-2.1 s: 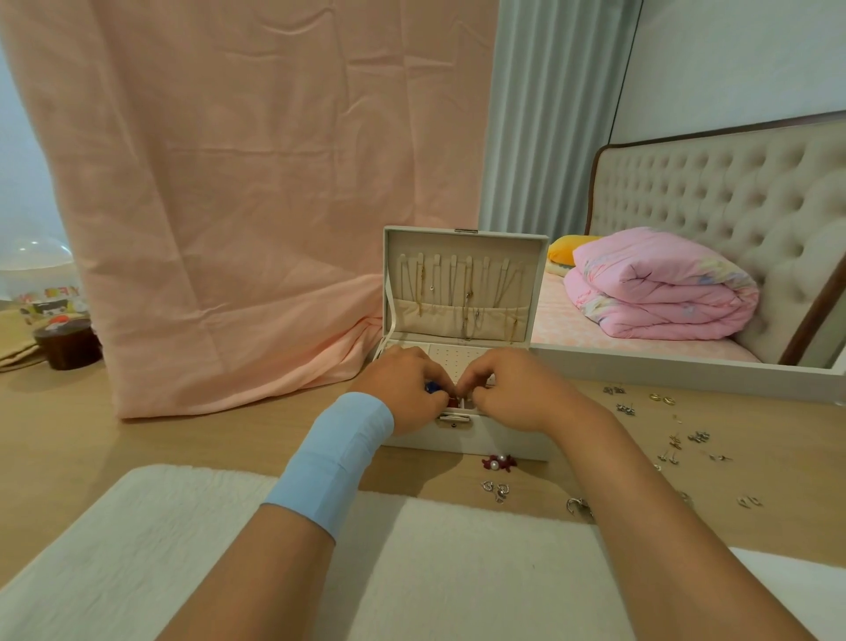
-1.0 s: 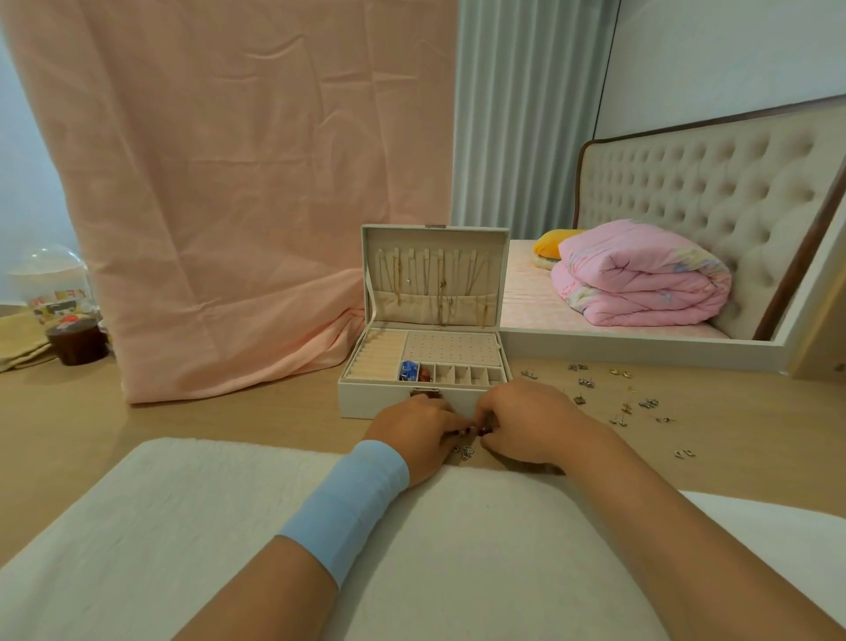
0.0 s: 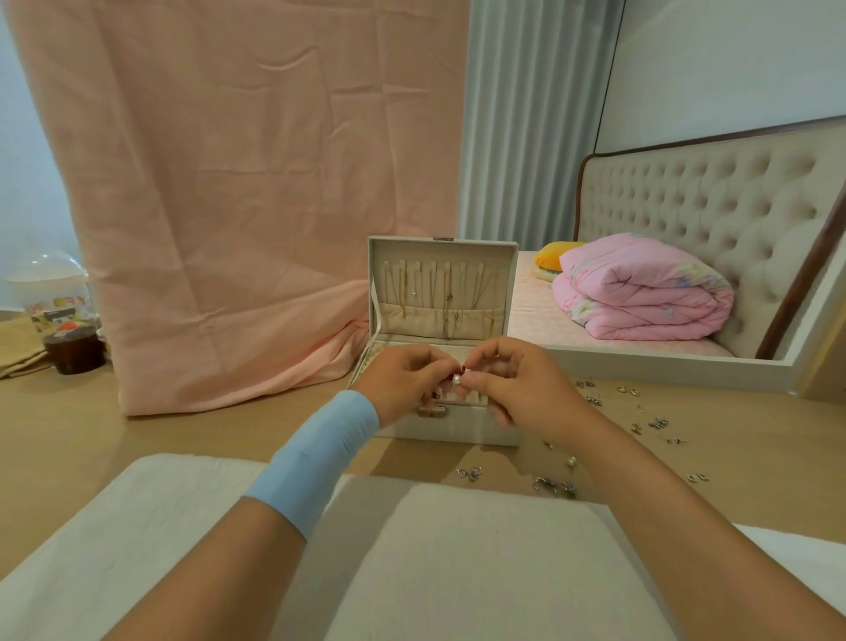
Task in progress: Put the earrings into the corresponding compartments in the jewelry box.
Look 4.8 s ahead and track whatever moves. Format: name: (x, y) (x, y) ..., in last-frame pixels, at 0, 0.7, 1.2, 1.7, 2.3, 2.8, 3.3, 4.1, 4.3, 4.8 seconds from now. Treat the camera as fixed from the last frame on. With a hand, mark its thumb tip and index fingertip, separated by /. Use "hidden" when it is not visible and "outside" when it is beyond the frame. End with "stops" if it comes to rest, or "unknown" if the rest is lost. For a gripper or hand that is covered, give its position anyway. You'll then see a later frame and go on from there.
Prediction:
red pearl earring: (457, 377) (441, 375) (432, 375) (425, 360) (406, 313) (401, 313) (388, 304) (418, 340) stops
red pearl earring: hidden hidden hidden (405, 366) (405, 375) (405, 375) (405, 375) (405, 374) (402, 354) (411, 310)
left hand: (451, 363)/(460, 373) (417, 317)/(419, 320) (399, 327)/(401, 331) (410, 349)/(419, 346) (403, 316)/(404, 308) (397, 310)/(401, 306) (390, 308)/(404, 309) (405, 361)/(412, 366) (399, 342)/(405, 349) (410, 306)/(406, 307)
right hand: (464, 377)/(467, 370) (416, 320)/(412, 311) (424, 344)/(413, 341) (424, 353)/(420, 355) (411, 321)/(404, 308) (406, 319)/(401, 310) (392, 306)/(389, 301) (418, 340)/(417, 340) (417, 339)/(416, 343) (416, 311)/(408, 298)

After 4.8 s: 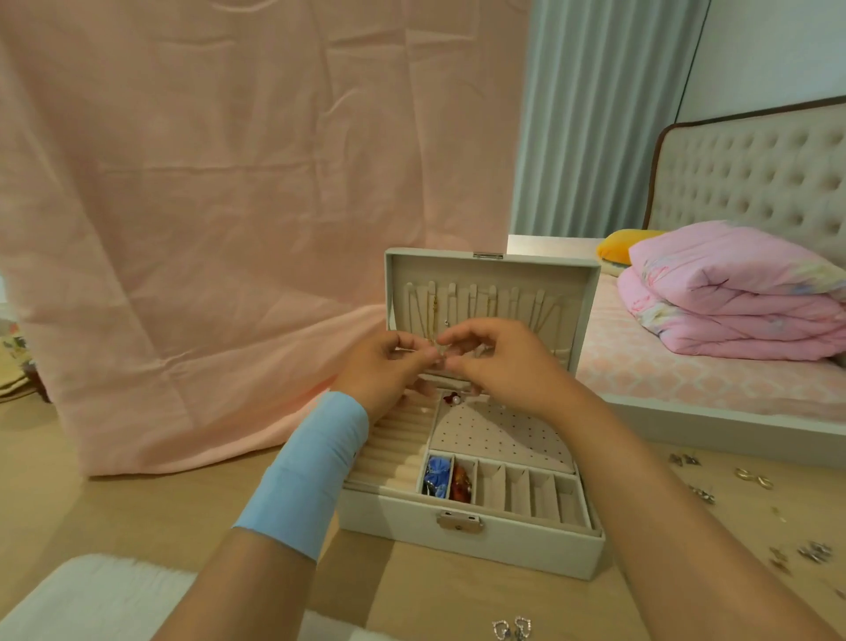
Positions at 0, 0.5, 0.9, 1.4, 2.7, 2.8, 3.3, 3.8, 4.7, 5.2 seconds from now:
red pearl earring: (439, 357) (443, 352) (444, 339) (458, 391) (463, 407) stops
left hand: (437, 351)/(432, 351) (440, 347)/(454, 351) (444, 335)/(455, 355) (443, 386)/(454, 381) (445, 396)/(464, 386) (447, 397)/(464, 381) (483, 473)/(487, 471) (516, 640)/(524, 614) (492, 482)/(499, 486) (462, 450)/(478, 437)
right hand: (445, 358)/(435, 340) (450, 339)/(444, 340) (453, 356)/(444, 320) (463, 392)/(459, 386) (474, 407)/(455, 401) (478, 403)/(458, 390) (509, 539)/(492, 529) outside/(520, 637) (521, 521)/(518, 517) (486, 470)/(476, 475)

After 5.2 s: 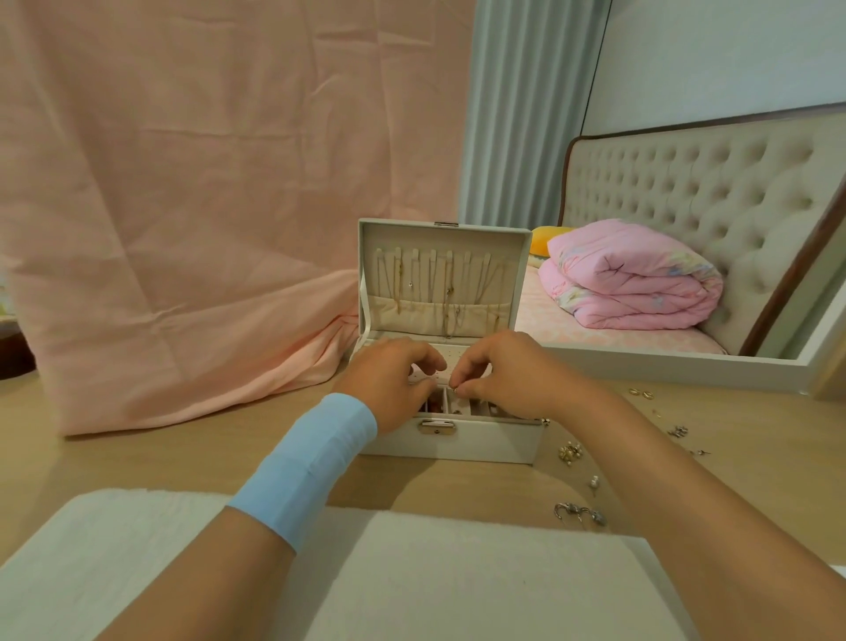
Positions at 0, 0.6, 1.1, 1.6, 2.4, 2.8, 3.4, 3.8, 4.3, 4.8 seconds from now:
dark silver hook earring: (564, 510) (564, 510) (564, 510) (564, 510) (556, 499) (486, 367) hidden hidden hidden hidden
dark silver hook earring: (592, 515) (592, 515) (592, 515) (592, 515) (583, 513) (526, 396) hidden hidden hidden hidden
gold ornate earring: (575, 449) (575, 449) (575, 449) (575, 449) (575, 449) (575, 449) (575, 449) (575, 449) (575, 449) (571, 411)
left hand: (435, 376)/(447, 366) (468, 395)/(474, 392) (478, 399)/(464, 400) (486, 391)/(478, 384) (568, 503)/(571, 498) (494, 371)/(502, 367) (470, 373)/(473, 374) (483, 378)/(478, 387) (578, 414)/(571, 406) (583, 442)/(578, 444)
right hand: (456, 387)/(449, 388) (480, 404)/(473, 396) (483, 406)/(473, 393) (518, 398)/(513, 394) (591, 511)/(594, 509) (532, 397)/(526, 391) (492, 384)/(478, 370) (490, 388)/(482, 392) (585, 442)/(563, 428) (584, 437)/(582, 438)

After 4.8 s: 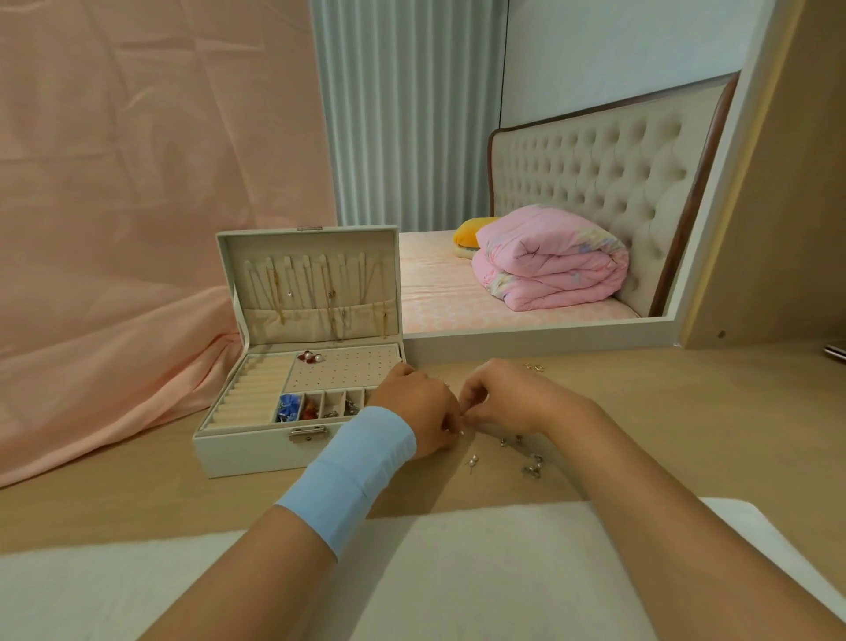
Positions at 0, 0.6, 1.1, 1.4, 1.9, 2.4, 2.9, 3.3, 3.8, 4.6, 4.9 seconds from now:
gold ornate earring: (460, 431) hidden hidden hidden hidden hidden hidden hidden (336, 355) stops
gold ornate earring: (447, 395) (432, 349) (332, 337) (331, 347) (322, 351) stops
left hand: (461, 424)/(461, 426) (396, 349)/(398, 347) (289, 324)/(285, 324) (291, 327)/(292, 332) (287, 330)/(298, 320) (301, 325)/(297, 318) (311, 334)/(320, 333) (317, 353)/(328, 339) (317, 355)/(328, 335) (432, 353)/(436, 348) (433, 356)/(438, 346)
right hand: (464, 419)/(461, 420) (428, 360)/(423, 345) (331, 334)/(327, 331) (327, 340)/(323, 336) (318, 342)/(320, 345) (316, 327)/(306, 317) (333, 332)/(329, 325) (329, 347)/(331, 348) (349, 347)/(331, 355) (434, 377)/(435, 373) (440, 372)/(439, 378)

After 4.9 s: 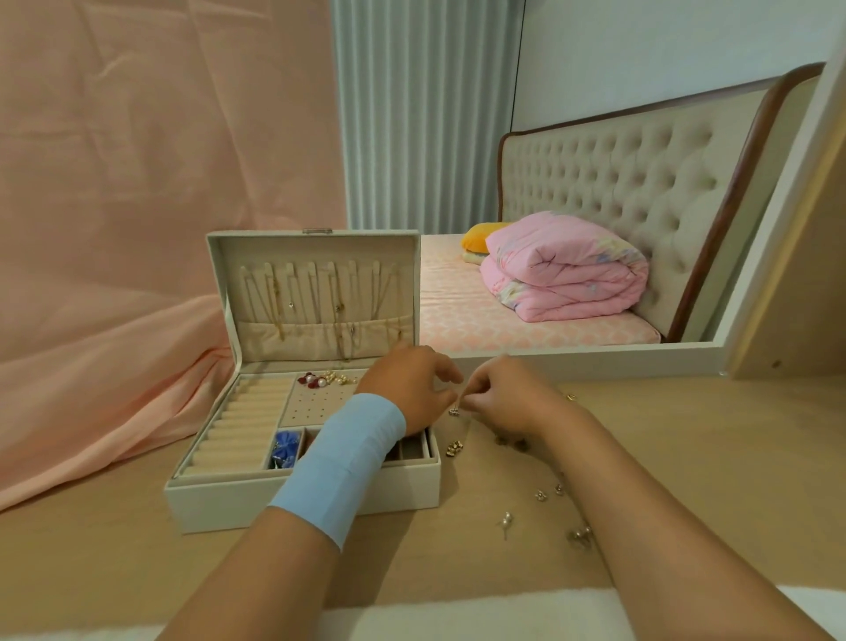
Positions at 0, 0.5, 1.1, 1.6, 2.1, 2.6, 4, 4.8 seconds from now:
small silver stud earring: (453, 412) (453, 412) (430, 360) (370, 352) (305, 343) (296, 344) hidden hidden
left hand: (457, 385)/(461, 372) (441, 359)/(441, 356) (424, 357)/(431, 349) (337, 345)/(340, 342) (292, 340)/(297, 340) (291, 342)/(291, 352) (277, 340)/(275, 342) (291, 390)/(303, 387)
right hand: (462, 401)/(461, 410) (461, 391)/(449, 388) (431, 365)/(431, 367) (337, 334)/(336, 346) (308, 346)/(302, 350) (300, 336)/(301, 330) (274, 361)/(270, 333) (305, 387)/(300, 386)

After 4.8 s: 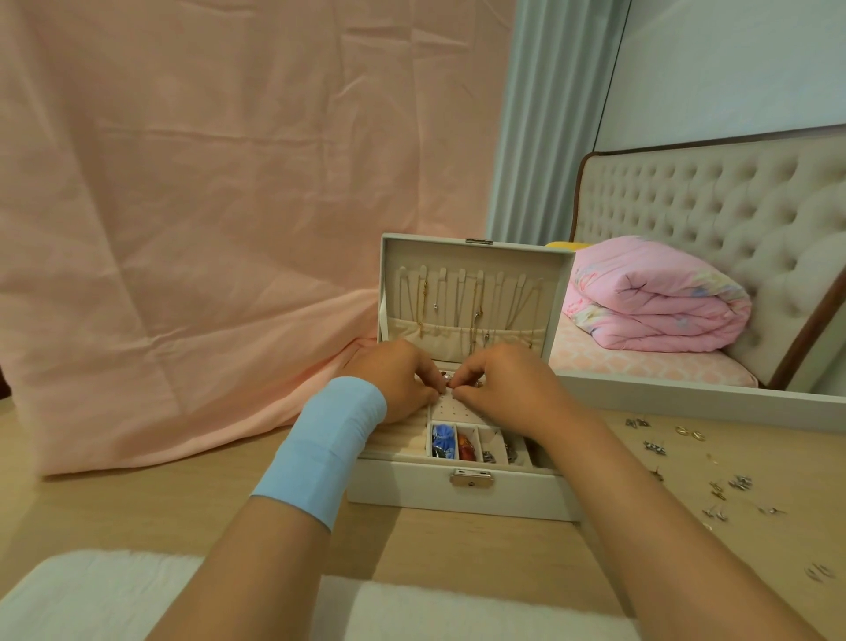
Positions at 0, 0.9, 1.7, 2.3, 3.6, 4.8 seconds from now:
dark red stud earring: (629, 468) (629, 468) hidden hidden hidden (450, 354)
left hand: (439, 387)/(448, 385) (513, 387)/(517, 377) (607, 432)/(604, 416) (590, 401)/(586, 399) (472, 337)/(480, 326) (447, 357)/(446, 359)
right hand: (451, 386)/(444, 384) (582, 391)/(558, 384) (593, 431)/(588, 436) (602, 423)/(586, 420) (490, 338)/(488, 335) (458, 357)/(451, 351)

